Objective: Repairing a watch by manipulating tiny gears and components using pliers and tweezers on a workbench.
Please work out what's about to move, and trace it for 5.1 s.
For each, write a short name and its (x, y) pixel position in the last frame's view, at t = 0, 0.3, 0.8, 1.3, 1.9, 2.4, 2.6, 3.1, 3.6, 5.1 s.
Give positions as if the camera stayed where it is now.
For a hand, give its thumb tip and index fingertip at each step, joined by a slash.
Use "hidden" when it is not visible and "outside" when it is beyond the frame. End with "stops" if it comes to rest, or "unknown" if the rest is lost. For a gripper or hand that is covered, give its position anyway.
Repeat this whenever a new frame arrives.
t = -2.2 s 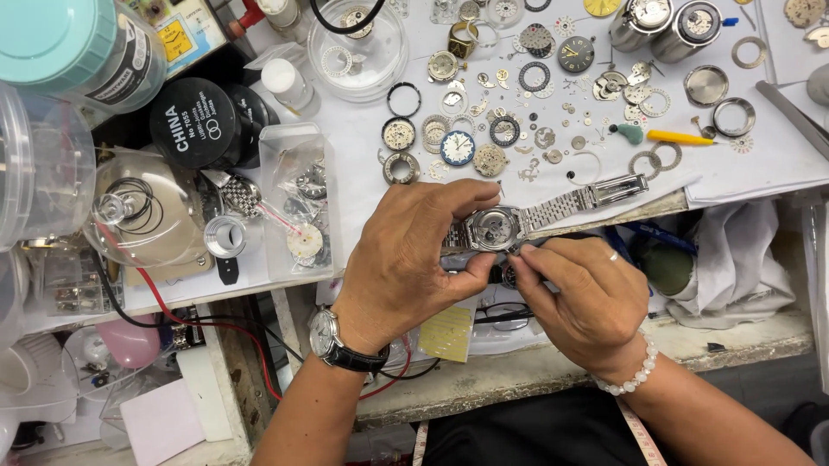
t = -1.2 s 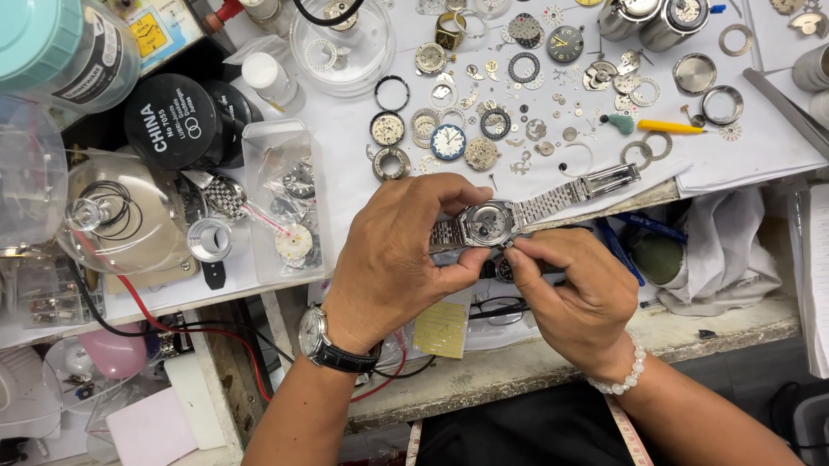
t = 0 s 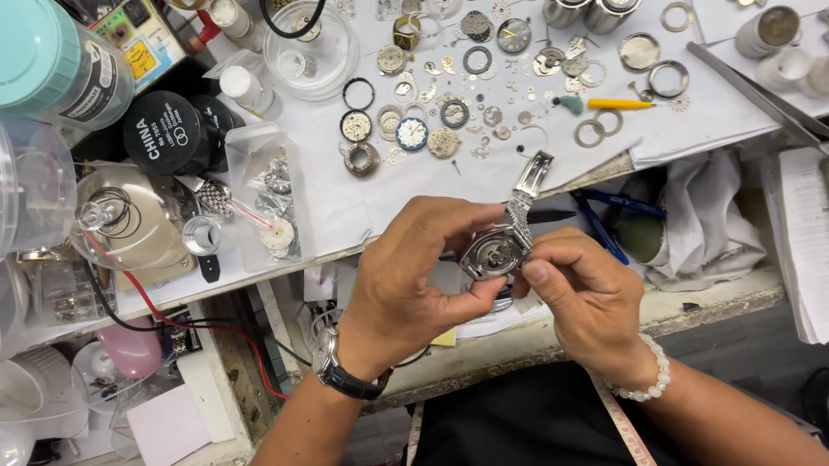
silver wristwatch with metal bracelet: (495, 252) (519, 286) (535, 315) (538, 309) (543, 326) (460, 215) (454, 199) (447, 202) stops
long steel tweezers: (758, 93) (758, 93) (758, 93) (758, 93) (758, 93) (758, 93) (758, 93) (758, 93) (758, 93) (794, 131)
left hand: (498, 265)/(494, 215) (536, 314)/(532, 256) (565, 351)/(543, 293) (569, 342)/(548, 283) (570, 381)/(548, 267) (459, 251)/(430, 148) (452, 228)/(432, 145) (470, 226)/(439, 200) (479, 292)/(470, 286) (559, 294)/(541, 269)
right hand: (532, 265)/(526, 265) (555, 299)/(559, 290) (574, 322)/(576, 325) (571, 316)/(579, 314) (569, 336)/(562, 271) (538, 211)/(541, 191) (536, 192)/(534, 174) (498, 243)/(481, 208) (757, 363)/(807, 425) (777, 168)/(810, 108)

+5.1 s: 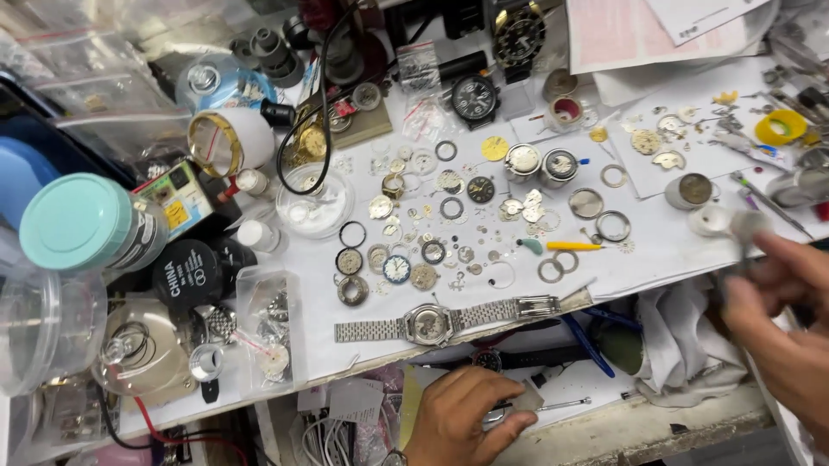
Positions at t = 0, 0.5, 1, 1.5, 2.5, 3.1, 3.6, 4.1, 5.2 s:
long steel tweezers: (745, 252) (614, 410) (633, 403) (661, 257) (507, 131) (472, 186) (528, 131) (490, 138) (430, 145)
left hand: (538, 416)/(521, 388) (528, 437)/(520, 413) (519, 453)/(519, 417) (522, 406)/(514, 411) (520, 405)/(507, 401) stops
right hand: (731, 291)/(748, 240) (577, 436)/(565, 419) (604, 416)/(595, 401) (610, 250)/(612, 225) (473, 140)/(475, 136) (454, 190)/(454, 178) (491, 138)/(495, 139) (460, 144)/(467, 161) (405, 162)/(411, 165)

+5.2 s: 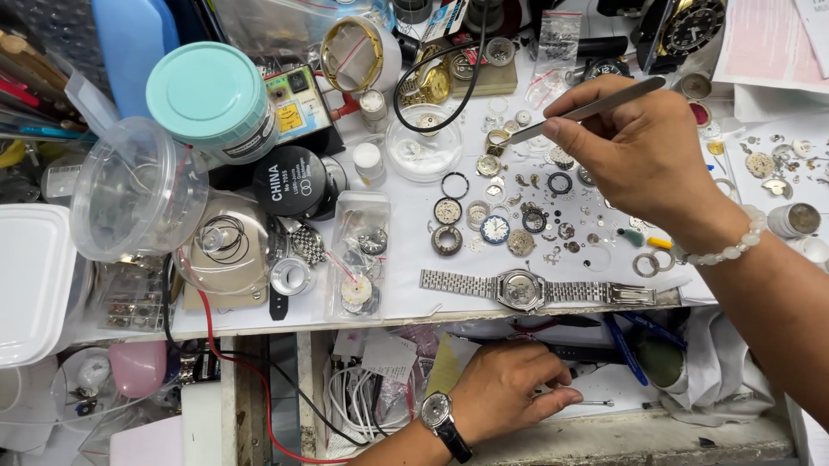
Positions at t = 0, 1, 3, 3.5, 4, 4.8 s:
long steel tweezers: (583, 111) (615, 135) (592, 388) (594, 400) (580, 399) (561, 398)
left hand: (577, 393)/(561, 383) (576, 395)/(559, 383) outside (685, 465)/(713, 434) unknown
right hand: (547, 123)/(551, 128) (581, 148)/(583, 140) (592, 393)/(589, 373) (606, 404)/(582, 385) (596, 398)/(576, 405) (564, 403)/(595, 417)

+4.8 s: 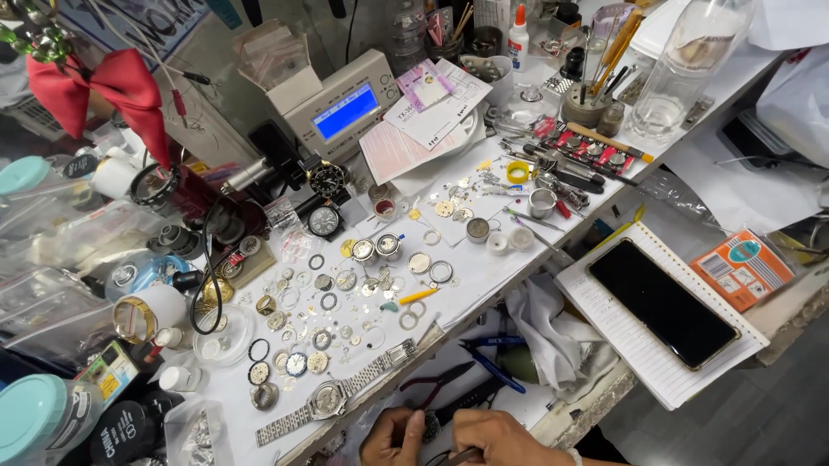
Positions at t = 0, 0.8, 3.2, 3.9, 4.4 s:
long steel tweezers: (444, 458) (444, 454) hidden (458, 282) (460, 297)
small clear round container of watch parts: hidden hidden (403, 107) (408, 238) (415, 251)
left hand: (415, 413)/(420, 424) (419, 408)/(426, 431) (437, 424)/(436, 420) stops
right hand: (447, 461)/(481, 456) (433, 454)/(444, 463) (404, 136)/(422, 83) (413, 273)/(440, 230) (419, 282)/(446, 243)

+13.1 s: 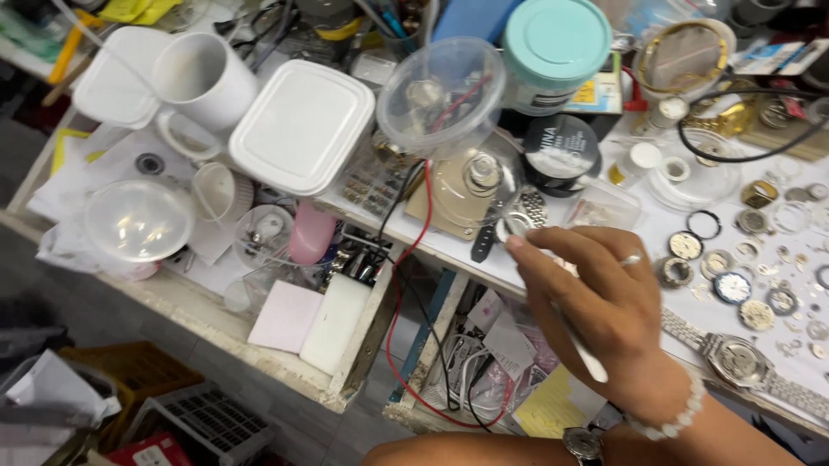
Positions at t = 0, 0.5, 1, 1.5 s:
long steel tweezers: (567, 330) (743, 371) outside outside
right hand: (528, 258)/(514, 241) (729, 378)/(746, 346) unknown

